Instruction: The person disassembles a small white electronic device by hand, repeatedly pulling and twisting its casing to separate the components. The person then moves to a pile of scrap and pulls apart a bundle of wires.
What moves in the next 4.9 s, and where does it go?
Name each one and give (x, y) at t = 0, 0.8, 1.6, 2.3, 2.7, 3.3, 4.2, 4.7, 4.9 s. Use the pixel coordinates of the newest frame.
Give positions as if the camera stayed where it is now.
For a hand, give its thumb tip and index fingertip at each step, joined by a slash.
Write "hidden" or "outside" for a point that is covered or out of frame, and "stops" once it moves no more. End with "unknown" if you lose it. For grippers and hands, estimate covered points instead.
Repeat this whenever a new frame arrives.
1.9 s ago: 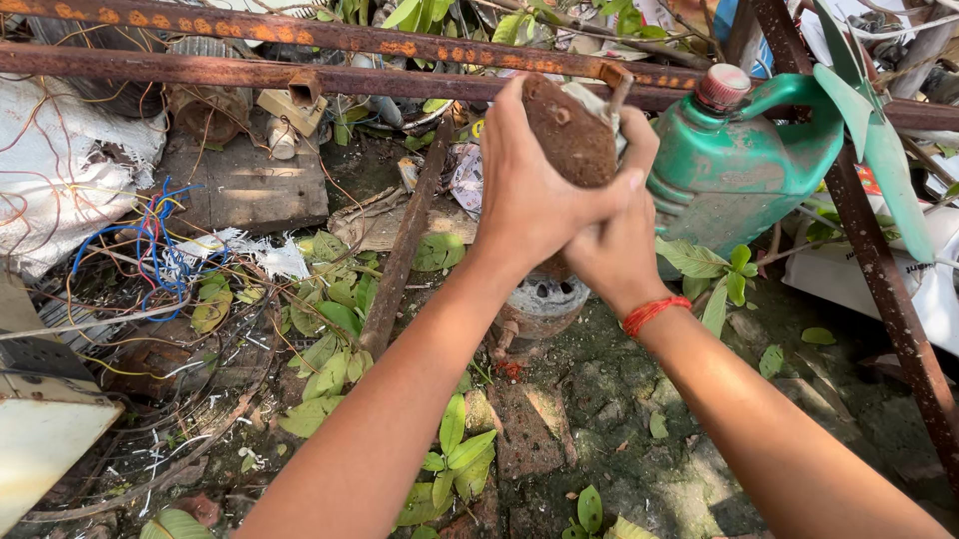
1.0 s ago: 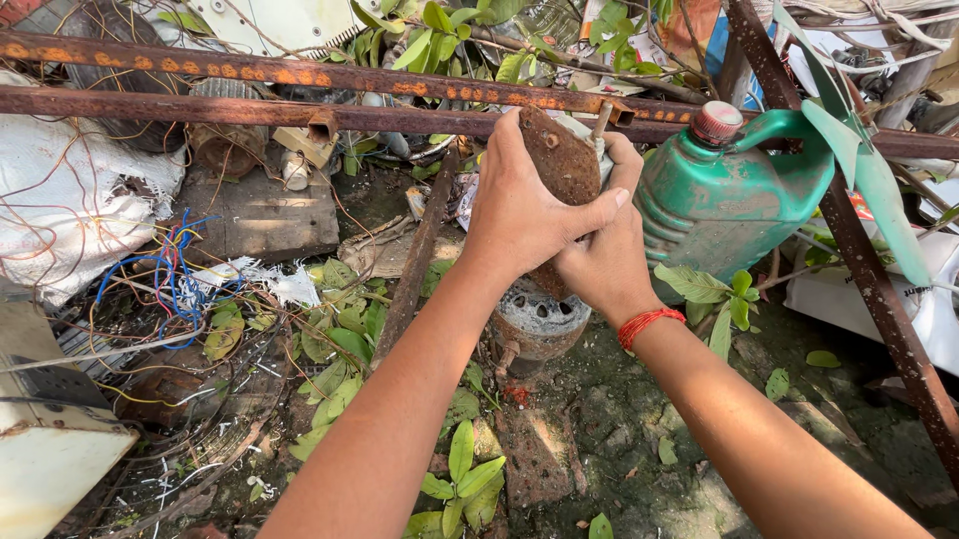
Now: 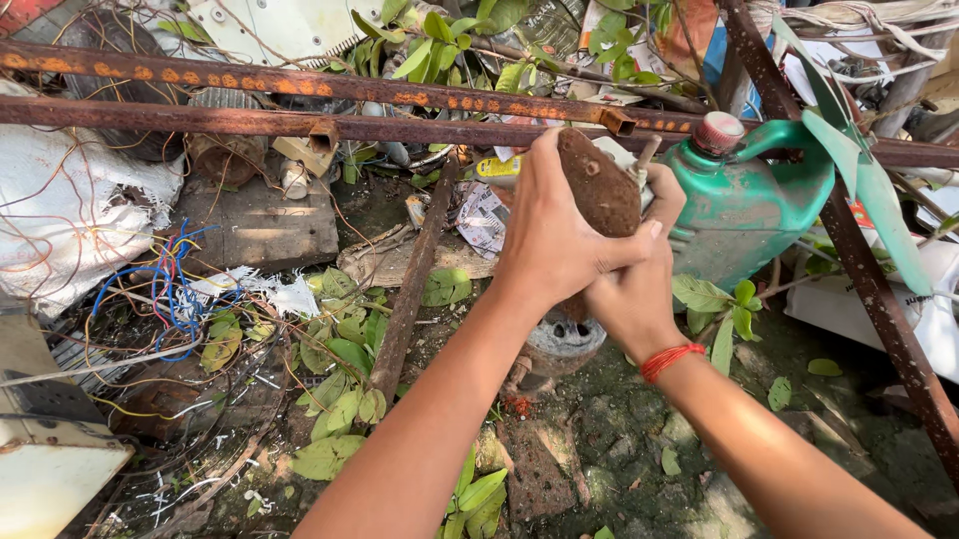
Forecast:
rusty electric motor with grey switch box: (577, 258) (559, 256) (533, 248) (527, 254) (530, 251) (532, 252) (526, 258) (538, 258) (535, 256)
left hand: (653, 229)/(563, 123) (624, 227)/(546, 96) (553, 200)/(530, 130) (527, 339)/(504, 251) (542, 338)/(503, 250) (545, 340)/(489, 250) (531, 201)/(509, 122) (544, 257)/(528, 120) (548, 259)/(531, 120)
right hand: (573, 236)/(593, 181) (541, 263)/(613, 138) (527, 115)/(544, 106) (498, 186)/(575, 113) (508, 183)/(574, 108) (512, 190)/(575, 120) (493, 170)/(553, 115) (520, 175)/(572, 109) (526, 172)/(577, 104)

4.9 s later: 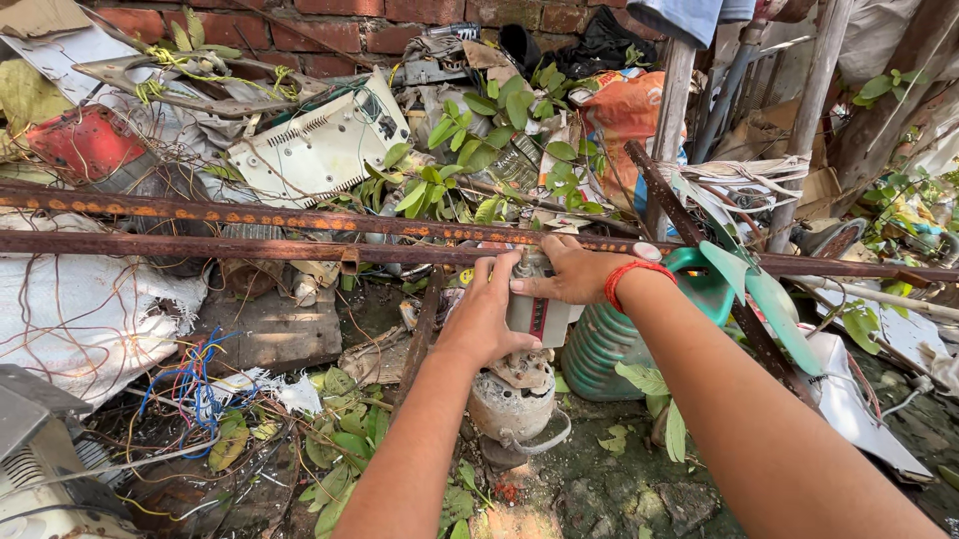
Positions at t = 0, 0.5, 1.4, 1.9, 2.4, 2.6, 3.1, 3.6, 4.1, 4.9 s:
rusty electric motor with grey switch box: (523, 350) (521, 346) (518, 346) (516, 345) (528, 356) (534, 358) (562, 294) (530, 353) (529, 351) (566, 317)
left hand: (534, 352)/(517, 255) (536, 341)/(512, 250) (534, 337)/(504, 247) (534, 329)/(478, 247) (552, 343)/(508, 273) (560, 344)/(519, 275) (588, 276)/(536, 198) (551, 339)/(507, 274) (555, 332)/(501, 279) (601, 306)/(547, 225)
right hand: (514, 289)/(546, 237) (511, 288)/(541, 237) (505, 288)/(530, 243) (503, 322)/(529, 237) (520, 324)/(529, 272) (527, 323)/(540, 272) (569, 247)/(592, 186) (526, 321)/(535, 273) (530, 321)/(528, 273) (581, 277)/(598, 224)

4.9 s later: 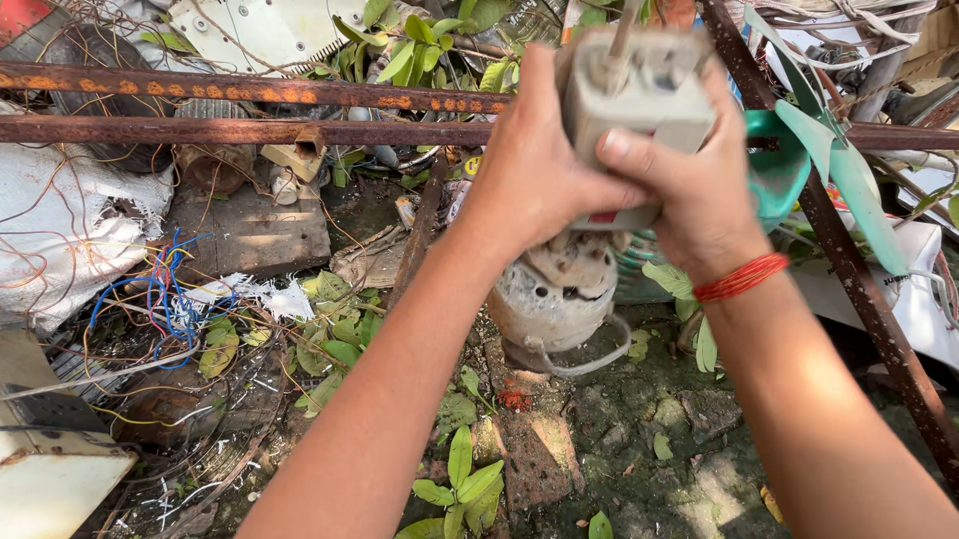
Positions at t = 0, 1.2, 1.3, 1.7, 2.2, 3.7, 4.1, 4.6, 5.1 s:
rusty electric motor with grey switch box: (587, 213) (548, 249) (545, 255) (535, 255) (515, 252) (520, 254) (538, 252) (525, 245) (516, 254)
left hand: (638, 197)/(565, 78) (597, 234)/(537, 144) (579, 236)/(520, 162) (566, 236)/(502, 150) (553, 228)/(476, 161) (560, 180)/(483, 111) (585, 193)/(516, 105) (567, 187)/(495, 100) (546, 208)/(496, 116)
right hand: (611, 151)/(644, 67) (555, 198)/(580, 135) (551, 204)/(572, 149) (542, 211)/(556, 150) (551, 347)/(543, 346) (530, 361)/(525, 346) (534, 352)/(540, 338) (516, 304)/(555, 252) (529, 321)/(554, 268)

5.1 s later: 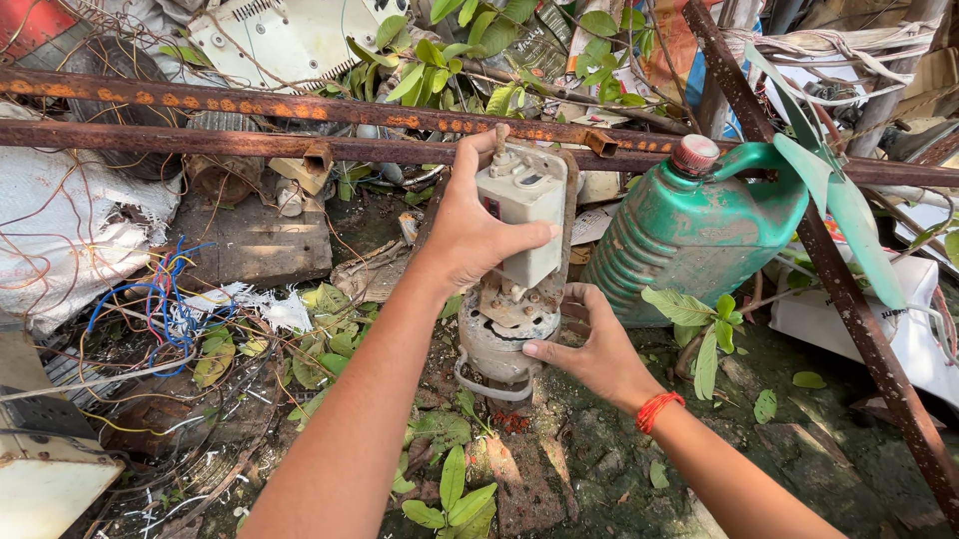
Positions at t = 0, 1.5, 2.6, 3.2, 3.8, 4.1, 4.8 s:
rusty electric motor with grey switch box: (517, 277) (500, 290) (514, 284) (524, 291) stops
left hand: (548, 233)/(502, 141) (489, 263)/(509, 144) (520, 214)/(535, 162) (543, 219)/(568, 164) (549, 219)/(574, 170) (546, 210)/(570, 166) (535, 211)/(560, 167)
right hand: (528, 346)/(556, 292) (566, 300)/(569, 293) (609, 332)/(579, 312) (583, 349)/(587, 332) (578, 356)/(592, 363) (578, 357)/(601, 353) (581, 359)/(589, 350)

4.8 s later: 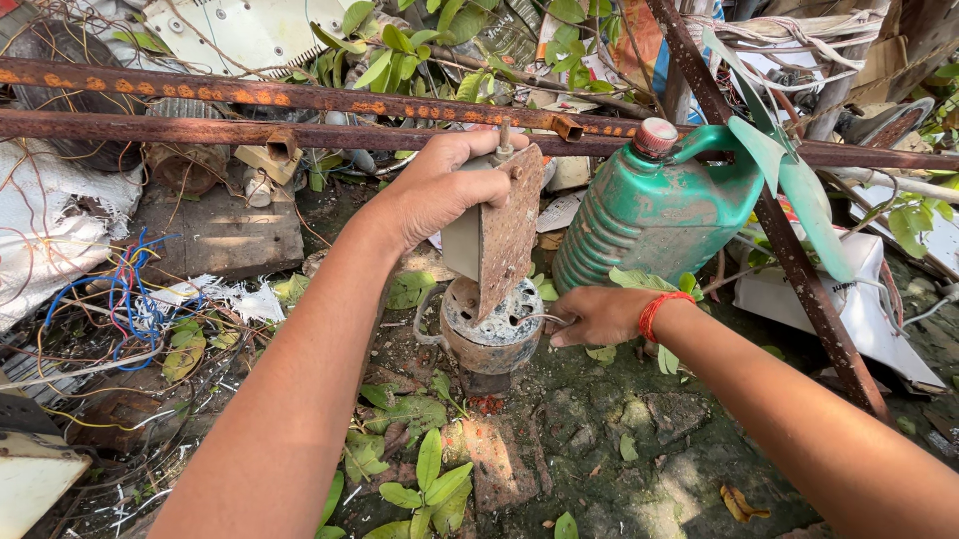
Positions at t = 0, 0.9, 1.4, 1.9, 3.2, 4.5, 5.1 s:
rusty electric motor with grey switch box: (490, 273) (481, 269) (473, 270) (467, 272) (490, 291) (465, 289) (506, 289)
left hand: (500, 194)/(525, 150) (485, 183)/(505, 149) (483, 177)/(494, 140) (476, 183)/(483, 148) (543, 224)/(508, 155) (495, 217)/(463, 158) (577, 210)/(530, 157)
right hand: (553, 342)/(561, 334) (577, 335)/(579, 312) (558, 341)/(543, 271) (533, 314)/(544, 303) (551, 325)/(547, 320) (531, 320)/(529, 319) (510, 311)/(542, 197)

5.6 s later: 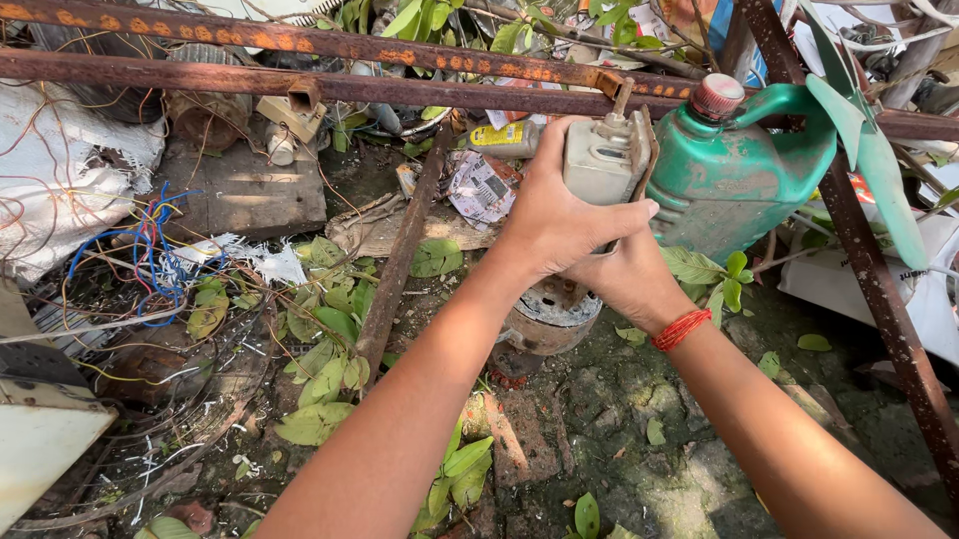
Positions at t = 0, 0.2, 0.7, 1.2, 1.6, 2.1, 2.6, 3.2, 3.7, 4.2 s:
rusty electric motor with grey switch box: (577, 243) (585, 253) (634, 161) (588, 235) (584, 242) (643, 183) (599, 235) (605, 231) (583, 230) (590, 227)
left hand: (652, 206)/(603, 126) (662, 235)/(618, 132) (737, 121)/outside (656, 216)/(606, 126) (659, 228)/(603, 116) (770, 168)/(677, 24) (672, 229)/(617, 135) (706, 217)/(631, 101) (684, 222)/(627, 108) (666, 220)/(599, 98)
right hand: (552, 256)/(567, 196) (565, 270)/(573, 217) (600, 186)/(625, 99) (564, 261)/(571, 211) (566, 264)/(575, 210) (604, 208)/(631, 127) (569, 258)/(603, 184) (577, 255)/(604, 170) (564, 256)/(628, 153) (571, 247)/(579, 198)

